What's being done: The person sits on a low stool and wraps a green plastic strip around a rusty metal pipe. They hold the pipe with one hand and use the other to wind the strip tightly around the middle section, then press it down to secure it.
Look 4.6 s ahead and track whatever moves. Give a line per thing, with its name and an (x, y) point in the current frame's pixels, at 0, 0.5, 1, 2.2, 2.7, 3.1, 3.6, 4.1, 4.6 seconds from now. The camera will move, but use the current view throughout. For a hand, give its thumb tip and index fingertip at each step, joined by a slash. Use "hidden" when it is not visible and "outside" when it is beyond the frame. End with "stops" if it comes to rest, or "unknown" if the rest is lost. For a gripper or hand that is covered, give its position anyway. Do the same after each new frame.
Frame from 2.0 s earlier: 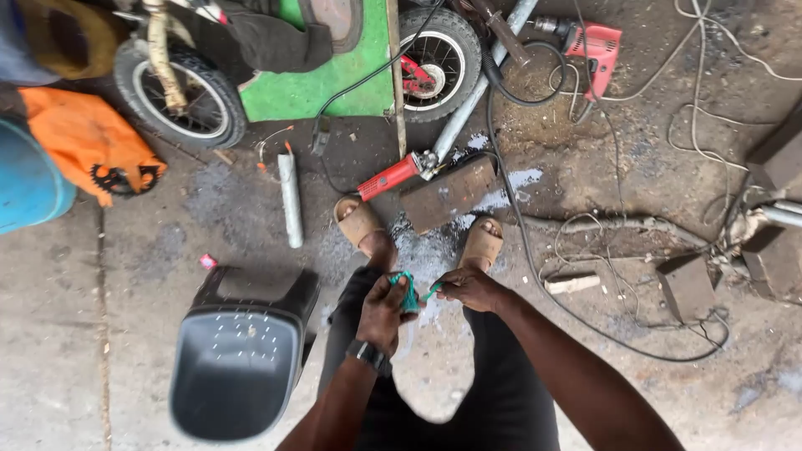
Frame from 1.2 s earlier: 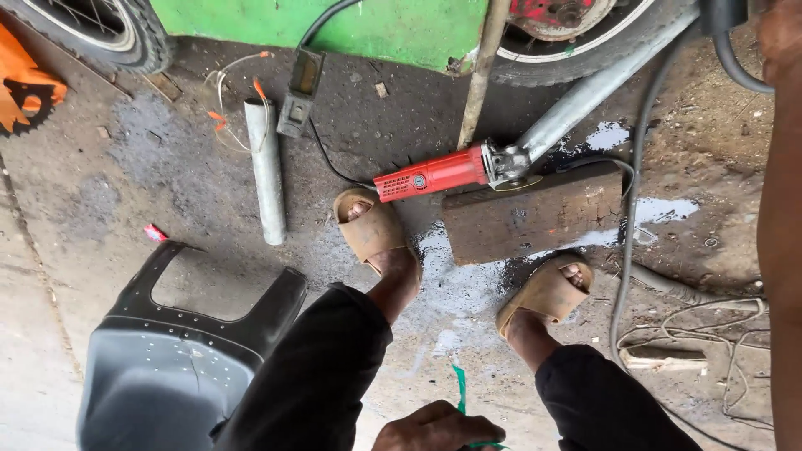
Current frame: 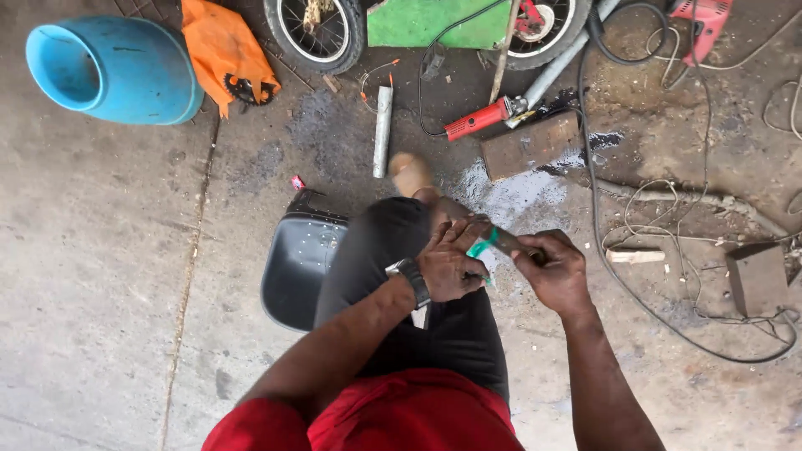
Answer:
rusty metal pipe: (494, 236) (407, 238) (269, 104) (333, 110) (320, 116) (331, 102) (323, 78) (311, 83) (309, 81)
green printed plastic strip: (481, 247) (417, 258) (281, 115) (335, 91) (376, 88) (378, 96) (379, 86) (372, 79) (361, 59)
left hand: (483, 278)/(486, 277) (422, 285)/(427, 279) (287, 106)/(282, 104) (331, 86)/(333, 76) (310, 101)/(288, 54) (325, 82)/(341, 88) (328, 87)/(319, 53) (305, 68)/(322, 63) (293, 59)/(313, 54)
right hand: (514, 251)/(521, 237) (439, 247)/(438, 232) (381, 134)/(382, 138) (336, 107)/(344, 89) (384, 85)/(389, 83) (379, 82)/(385, 89) (382, 76)/(386, 82) (375, 76)/(381, 76) (364, 54)/(367, 52)

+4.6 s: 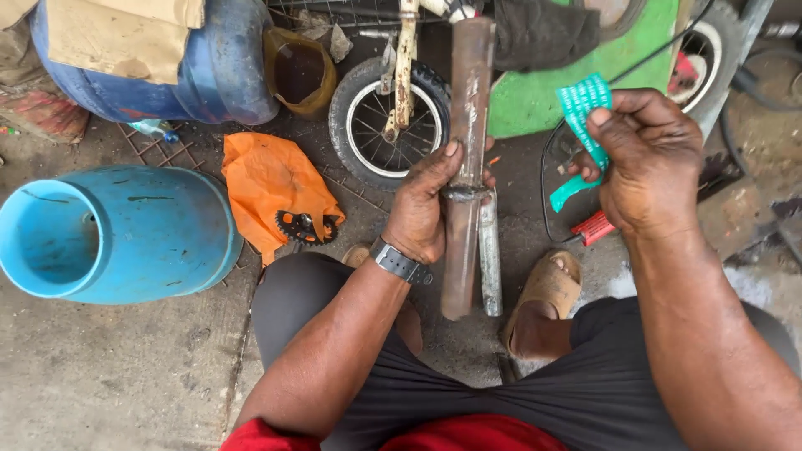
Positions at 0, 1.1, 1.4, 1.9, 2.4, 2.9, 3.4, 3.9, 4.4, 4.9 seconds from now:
rusty metal pipe: (465, 188) (491, 207) (482, 193) (469, 180) (407, 143) (482, 176) (538, 191) (503, 192) stops
green printed plastic strip: (584, 125) (601, 136) (611, 128) (595, 154) (547, 202) (599, 176) (648, 172) (573, 159) (566, 166) (559, 163)
left hand: (456, 149)/(481, 139) (488, 177)/(502, 151) (477, 164)/(479, 154) (462, 148)/(462, 138) (375, 120)/(375, 114) (463, 177)/(397, 151) (556, 219)/(528, 181) (536, 197)/(525, 152) (531, 183)/(514, 146) (537, 184)/(512, 148)
right hand: (591, 115)/(604, 110) (611, 133)/(624, 125) (619, 123)/(638, 117) (593, 136)/(611, 103) (508, 225)/(514, 173) (557, 184)/(574, 160) (616, 145)/(609, 118) (576, 176)/(585, 114) (570, 179)/(591, 141) (563, 177)/(590, 140)

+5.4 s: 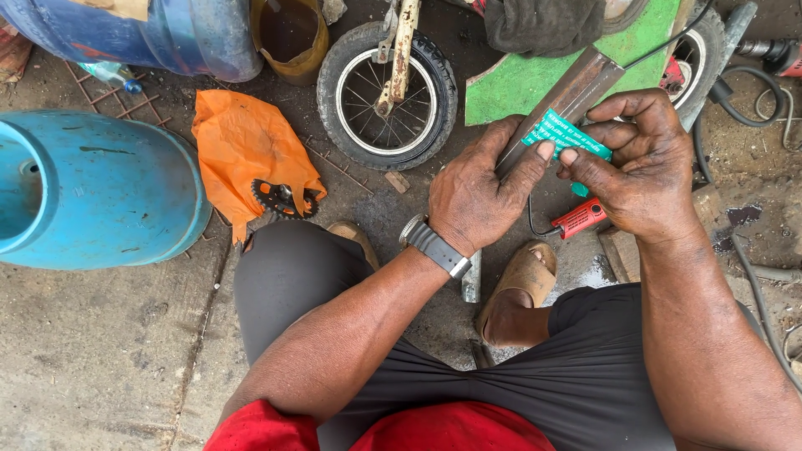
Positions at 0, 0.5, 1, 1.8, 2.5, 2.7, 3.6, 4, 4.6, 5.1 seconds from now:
rusty metal pipe: (504, 168) (505, 165) (526, 176) (539, 222) (504, 199) (498, 192) (521, 175) (526, 171) (516, 170) (520, 215)
green printed plastic strip: (565, 139) (566, 137) (571, 161) (584, 215) (571, 177) (561, 164) (569, 152) (568, 145) (558, 137) (548, 141)
left hand: (545, 152)/(526, 124) (542, 148)/(541, 133) (555, 180)/(558, 166) (574, 245)/(573, 195) (556, 198)/(538, 168) (556, 186)/(534, 155) (557, 175)/(536, 132) (562, 173)/(538, 134) (555, 163)/(537, 129) (554, 172)/(556, 149)
right hand: (566, 156)/(601, 120) (579, 157)/(595, 135) (602, 133)/(610, 137) (628, 116)/(616, 109) (587, 182)/(580, 169) (584, 174)/(574, 171) (602, 182)/(591, 176) (604, 174)/(594, 168) (594, 160)/(590, 155) (585, 150)/(585, 144)

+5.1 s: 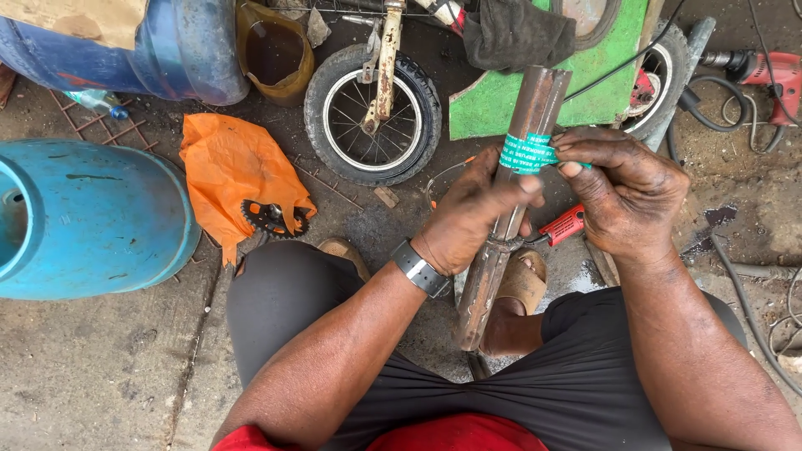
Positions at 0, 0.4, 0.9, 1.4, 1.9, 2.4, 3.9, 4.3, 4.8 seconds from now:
rusty metal pipe: (506, 225) (505, 225) (503, 222) (500, 221) (488, 211) (490, 208) (483, 186) stops
green printed plastic strip: (529, 154) (532, 152) (524, 151) (517, 152) (512, 154) (512, 154) (500, 160) (506, 158) (508, 153)
left hand: (536, 183)/(537, 161) (503, 151)/(525, 173) (505, 152)/(523, 162) (501, 155)/(521, 161) (537, 180)/(509, 160) (531, 168)/(503, 164) (511, 175)/(482, 142) (519, 177)/(486, 140) (522, 173)/(486, 137)
right hand: (565, 161)/(564, 156) (565, 166)/(565, 157) (544, 171)/(573, 128) (531, 163)/(548, 166) (535, 158)/(546, 164) (535, 161)/(551, 162) (520, 178)/(535, 162) (520, 171)/(535, 170) (532, 163)/(537, 165)

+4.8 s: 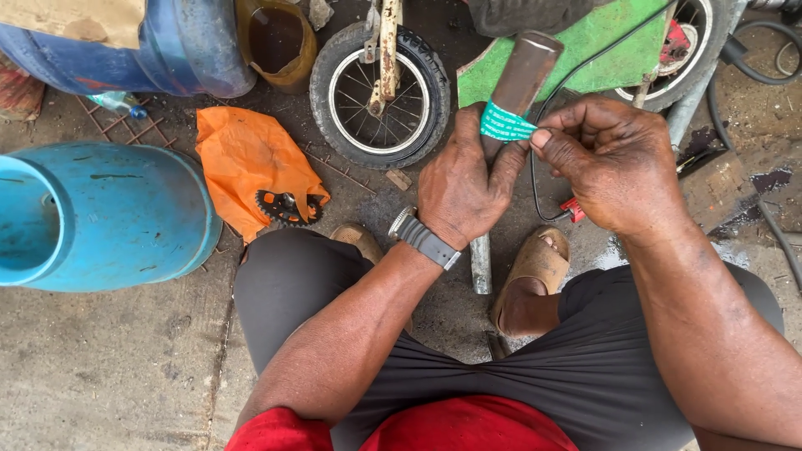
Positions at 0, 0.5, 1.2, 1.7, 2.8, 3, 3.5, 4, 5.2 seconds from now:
rusty metal pipe: (487, 157) (481, 153) (485, 157) (487, 159) (482, 174) (483, 177) (504, 190) (501, 184) (497, 203)
green printed plastic strip: (508, 124) (510, 127) (500, 134) (508, 130) (503, 129) (501, 127) (506, 134) (500, 136) (501, 156)
left hand: (523, 145)/(485, 109) (509, 144)/(476, 103) (511, 149)/(484, 108) (518, 150)/(488, 112) (521, 146)/(489, 121) (519, 146)/(492, 123) (489, 124)/(510, 103) (482, 123)/(487, 91) (469, 115)/(516, 76)
right hand: (534, 134)/(540, 135) (553, 122)/(548, 110) (506, 147)/(521, 145) (527, 137)/(542, 132) (528, 128)/(527, 122) (522, 126)/(527, 129) (524, 123)/(526, 127) (530, 117)/(527, 122) (512, 141)/(524, 128)

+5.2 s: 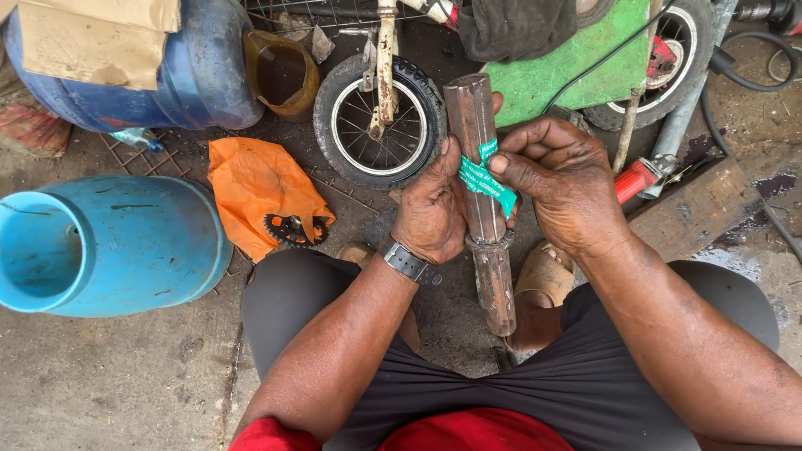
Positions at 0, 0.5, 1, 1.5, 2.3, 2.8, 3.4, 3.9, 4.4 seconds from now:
rusty metal pipe: (485, 223) (490, 218) (489, 206) (477, 215) (482, 210) (485, 209) (487, 197) (487, 189) (491, 185)
green printed plastic strip: (485, 178) (503, 152) (490, 147) (477, 147) (479, 147) (475, 145) (474, 147) (473, 152) (482, 147)
left hand: (451, 142)/(496, 103) (475, 135)/(487, 136) (483, 149)/(496, 121) (489, 146)/(488, 129) (482, 138)/(480, 126) (477, 139)/(475, 132) (472, 132)/(474, 127) (478, 144)/(475, 143) (483, 152)/(490, 139)
right hand: (494, 164)/(505, 151) (515, 142)/(540, 136) (520, 139)/(549, 133) (503, 145)/(529, 118) (540, 143)/(547, 134) (521, 146)/(542, 118) (515, 153)/(537, 122) (514, 174)/(528, 117) (518, 156)/(532, 101)

